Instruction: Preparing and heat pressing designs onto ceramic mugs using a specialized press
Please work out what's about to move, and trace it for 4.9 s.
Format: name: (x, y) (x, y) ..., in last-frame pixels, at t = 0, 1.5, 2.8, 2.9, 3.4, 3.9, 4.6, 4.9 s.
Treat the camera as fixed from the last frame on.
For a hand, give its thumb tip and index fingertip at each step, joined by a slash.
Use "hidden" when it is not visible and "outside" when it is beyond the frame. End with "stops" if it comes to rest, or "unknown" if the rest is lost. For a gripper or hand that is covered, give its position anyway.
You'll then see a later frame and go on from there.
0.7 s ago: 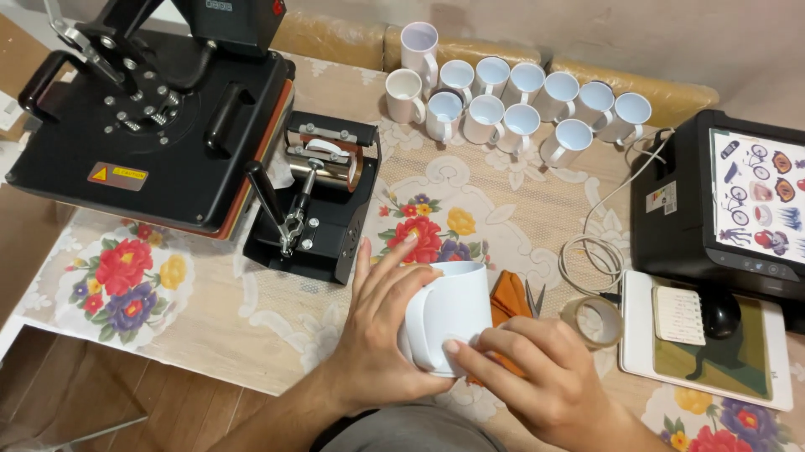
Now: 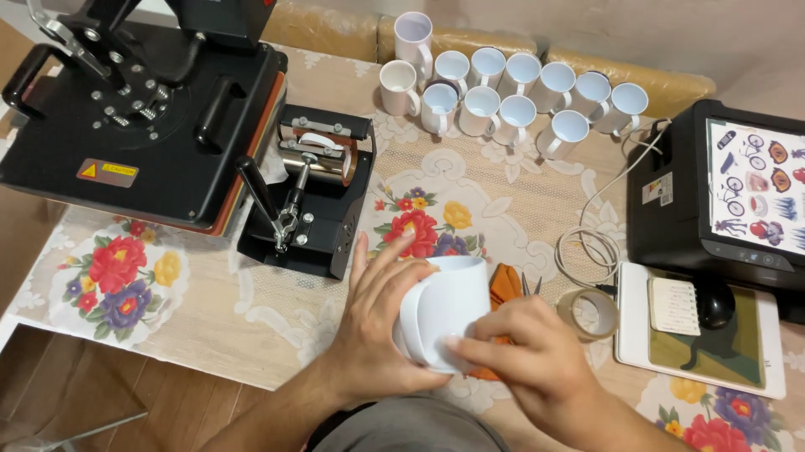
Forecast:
white mug wrapped in transfer paper: (447, 313) (431, 294) (429, 293) (430, 297) (436, 306) (438, 305) (439, 306) (438, 298)
strip of clear tape: hidden (451, 363) (451, 335) (451, 337) (461, 329) (473, 340) hidden hidden
left hand: (455, 361)/(431, 271) (453, 370)/(412, 277) (451, 336)/(416, 277) (451, 346)/(416, 282) (456, 369)/(420, 290) (458, 360)/(418, 288) (461, 355)/(423, 287) (448, 350)/(435, 288)
right hand: (480, 357)/(452, 344) (464, 371)/(479, 306) (455, 328)/(487, 318) (454, 331)/(484, 325) (469, 329)/(514, 309) (492, 341)/(528, 305) (537, 341)/(564, 297) (451, 311)/(492, 293)

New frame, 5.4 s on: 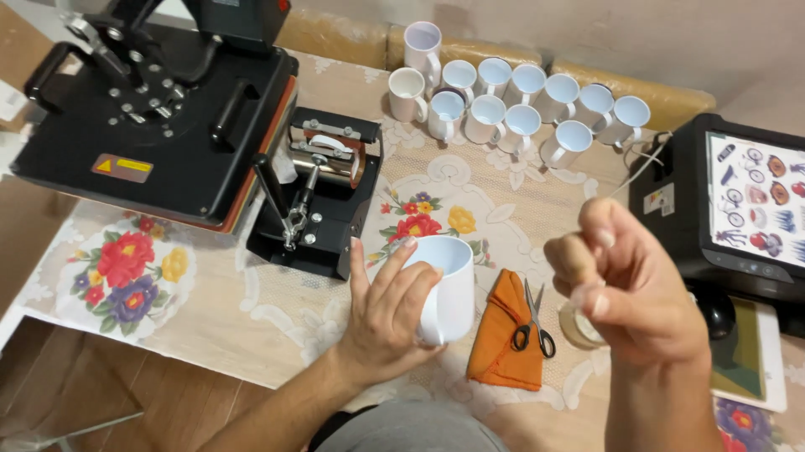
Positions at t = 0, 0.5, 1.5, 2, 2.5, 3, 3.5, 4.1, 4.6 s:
white mug wrapped in transfer paper: (440, 289) (444, 278) (476, 334) (474, 331) (479, 306) (465, 297) (456, 286) (441, 297) (451, 298)
left hand: (457, 338)/(434, 274) (460, 320)/(440, 264) (468, 391)/(485, 277) (463, 383)/(482, 275) (483, 346)/(488, 286) (475, 344)/(469, 278) (467, 327)/(453, 263) (452, 338)/(434, 273) (458, 336)/(446, 276)
right hand: (581, 304)/(609, 256) (454, 285)/(485, 260) (536, 364)/(526, 358) (522, 347)/(507, 328) (490, 318)/(524, 250) (470, 308)/(490, 301) (490, 336)/(516, 333) (515, 302)/(550, 310) (454, 294)/(476, 303)

